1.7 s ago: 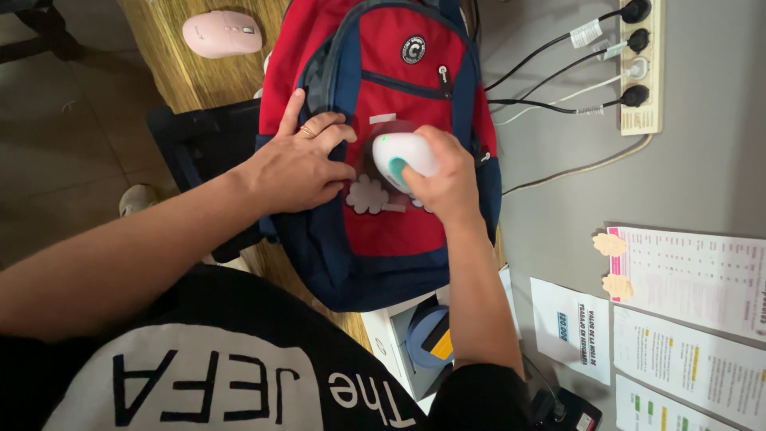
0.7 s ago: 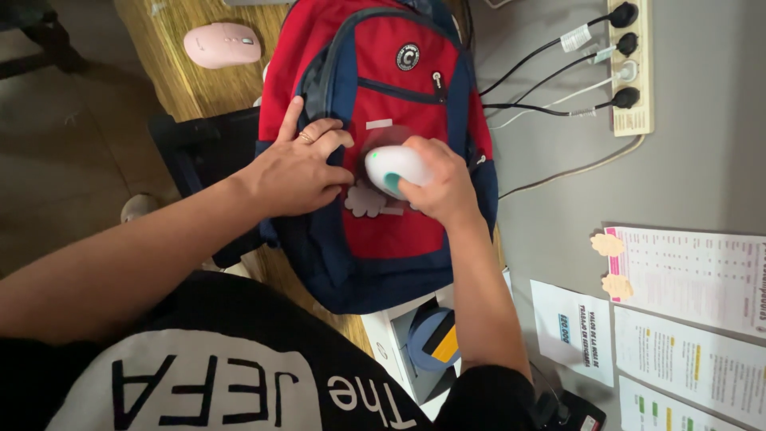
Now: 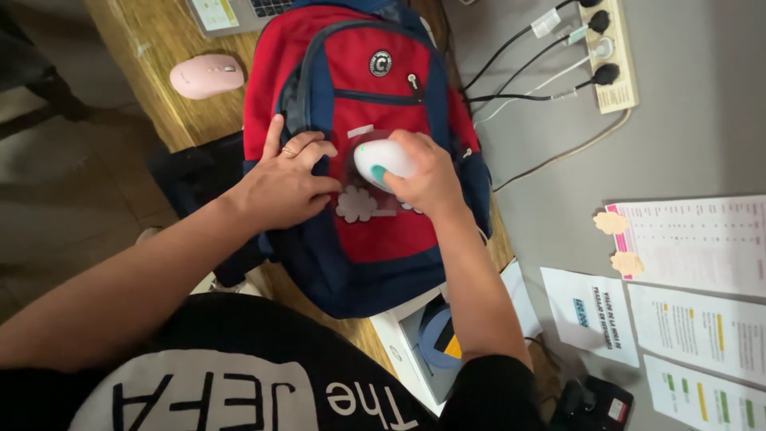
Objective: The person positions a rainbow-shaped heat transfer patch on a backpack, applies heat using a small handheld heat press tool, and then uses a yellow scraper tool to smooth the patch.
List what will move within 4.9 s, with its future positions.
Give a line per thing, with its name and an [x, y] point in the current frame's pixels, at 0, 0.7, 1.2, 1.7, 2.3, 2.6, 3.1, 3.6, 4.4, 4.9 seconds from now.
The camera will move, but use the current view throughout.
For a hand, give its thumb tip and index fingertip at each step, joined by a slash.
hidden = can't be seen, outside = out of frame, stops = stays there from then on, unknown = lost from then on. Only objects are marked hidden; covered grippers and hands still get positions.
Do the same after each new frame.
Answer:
white and teal mini heat press: [383, 163] [381, 171] [381, 165] [383, 161] [382, 164] [382, 166] [551, 224] [505, 233] [488, 221] [501, 225]
translucent transfer film sheet: [376, 198] [376, 198] [376, 198] [376, 198] [376, 198] [376, 198] [376, 198] [392, 181] [405, 188] [424, 195]
left hand: [325, 202]/[336, 187] [325, 200]/[336, 185] [326, 200]/[337, 184] [327, 200]/[336, 184] [324, 202]/[336, 186] [326, 201]/[337, 184] [362, 142]/[359, 119] [374, 128]/[348, 125] [387, 159]/[379, 150] [397, 203]/[396, 201]
right hand: [385, 171]/[389, 137] [385, 179]/[386, 144] [383, 174]/[386, 140] [383, 171]/[389, 134] [382, 175]/[386, 136] [383, 176]/[385, 137] [552, 234]/[584, 214] [504, 232]/[521, 222] [482, 220]/[507, 206] [500, 217]/[532, 191]

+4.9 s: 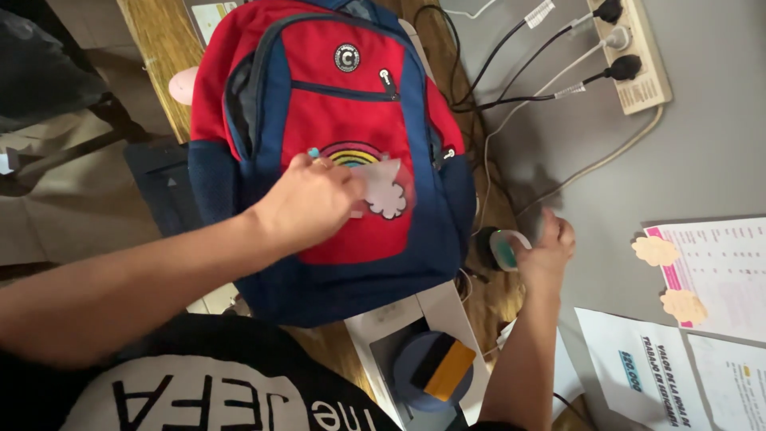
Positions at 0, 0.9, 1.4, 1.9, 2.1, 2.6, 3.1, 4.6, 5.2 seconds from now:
translucent transfer film sheet: [376, 189] [361, 230] [389, 342] [185, 264] [209, 280] [243, 279] stops
left hand: [348, 199]/[349, 197] [345, 271]/[337, 277] [326, 367]/[328, 358] [136, 195]/[152, 196] [217, 213]/[236, 213] [261, 202]/[268, 195] [257, 205]/[265, 200] stops
right hand: [509, 239]/[545, 209] [490, 232]/[529, 193] [490, 237]/[519, 199] [377, 197]/[381, 175] [330, 165]/[329, 160] [308, 156]/[305, 158] [308, 161]/[309, 164] stops

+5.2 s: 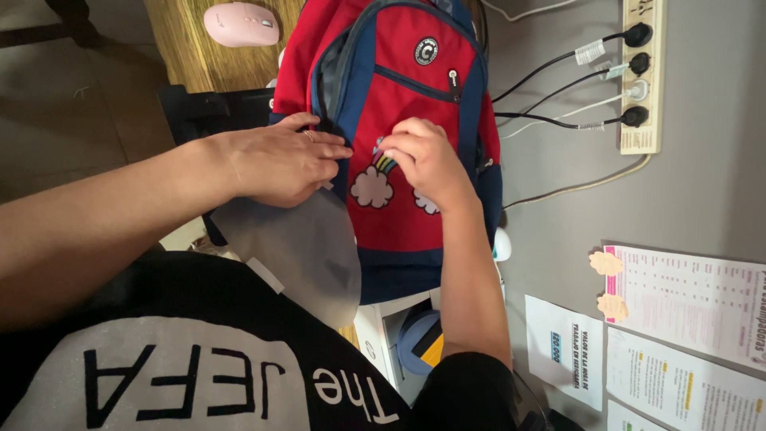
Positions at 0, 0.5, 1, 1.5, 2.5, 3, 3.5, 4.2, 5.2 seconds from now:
translucent transfer film sheet: [298, 253] [298, 253] [297, 254] [297, 255] [297, 255] [321, 255] [314, 252] [328, 222] [328, 221]
left hand: [320, 184]/[324, 177] [320, 184]/[323, 177] [321, 184]/[322, 177] [320, 183]/[321, 176] [319, 183]/[321, 174] [339, 207]/[338, 197] [337, 215]/[327, 205] [338, 169]/[357, 151] [338, 163]/[360, 148]
right hand: [384, 148]/[379, 150] [379, 148]/[377, 145] [378, 151]/[378, 149] [380, 155]/[381, 154] [388, 155]/[388, 153] [357, 213]/[357, 210] [370, 185]/[364, 184] [388, 132]/[376, 132] [391, 139]/[382, 140]

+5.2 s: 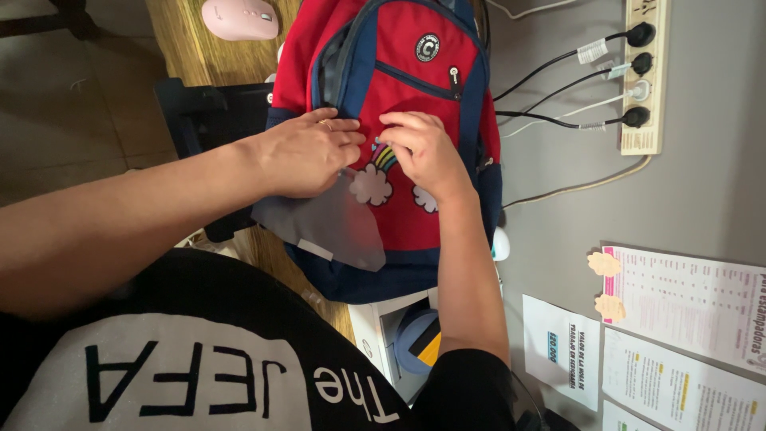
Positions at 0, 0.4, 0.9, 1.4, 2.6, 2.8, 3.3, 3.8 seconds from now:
left hand: [336, 165]/[359, 150] [338, 167]/[360, 151] [339, 166]/[359, 150] [339, 166]/[359, 151] [339, 168]/[358, 152] [339, 168]/[359, 152] [339, 168]/[358, 151] [338, 173]/[337, 167]
right hand: [390, 141]/[382, 142] [383, 141]/[376, 135] [383, 139]/[377, 134] [385, 141]/[380, 139] [386, 143]/[382, 142] [387, 143]/[384, 144] [398, 140]/[393, 141] [387, 179]/[388, 174]

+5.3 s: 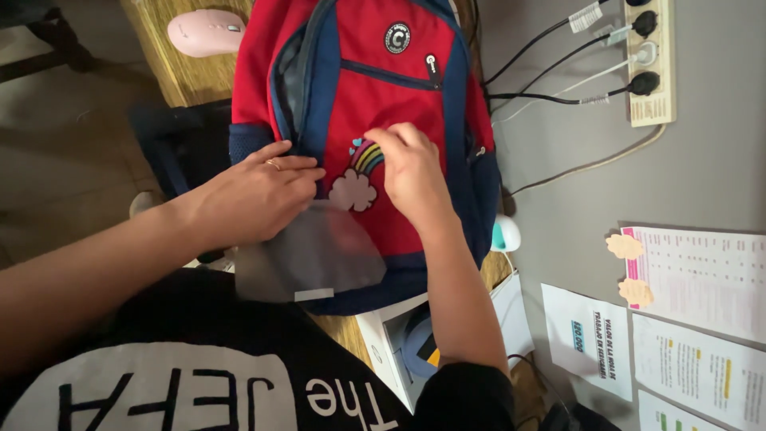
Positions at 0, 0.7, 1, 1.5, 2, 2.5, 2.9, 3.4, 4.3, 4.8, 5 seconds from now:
yellow scraper with black edge: [431, 353] [431, 353] [431, 353] [431, 353] [431, 353] [431, 353] [431, 353] [431, 353] [451, 341] [466, 197] [439, 151]
right hand: [385, 148]/[365, 135] [382, 146]/[361, 131] [455, 134]/[453, 126] [425, 149]/[421, 139] [425, 149]/[422, 145] [424, 151]/[421, 146] [425, 151]/[421, 148] [422, 142]/[429, 138] [440, 337]/[480, 335] [459, 204]/[470, 191] [437, 163]/[455, 150]

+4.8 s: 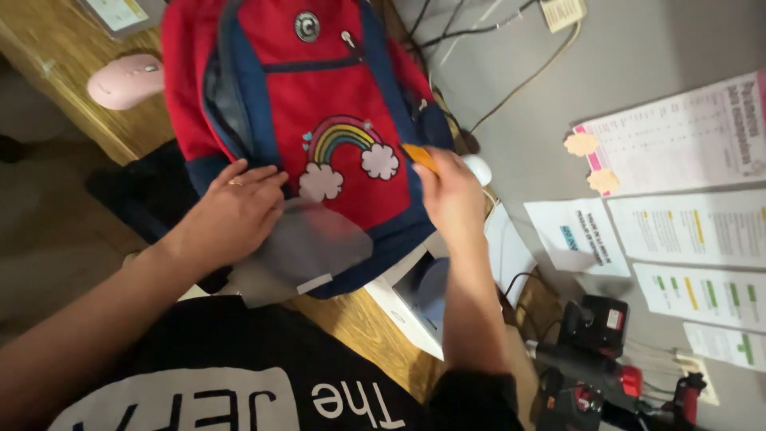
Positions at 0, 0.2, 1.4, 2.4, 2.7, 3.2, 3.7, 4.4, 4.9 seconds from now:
yellow scraper with black edge: [419, 157] [375, 121] [358, 112] [355, 115] [357, 112] [352, 112] [357, 116] [358, 118] [494, 260]
right hand: [416, 166]/[422, 150] [386, 134]/[398, 116] [380, 131]/[387, 119] [379, 134]/[386, 126] [379, 131]/[386, 122] [375, 131]/[383, 121] [379, 134]/[388, 125] [376, 135]/[383, 125] [485, 248]/[516, 234]

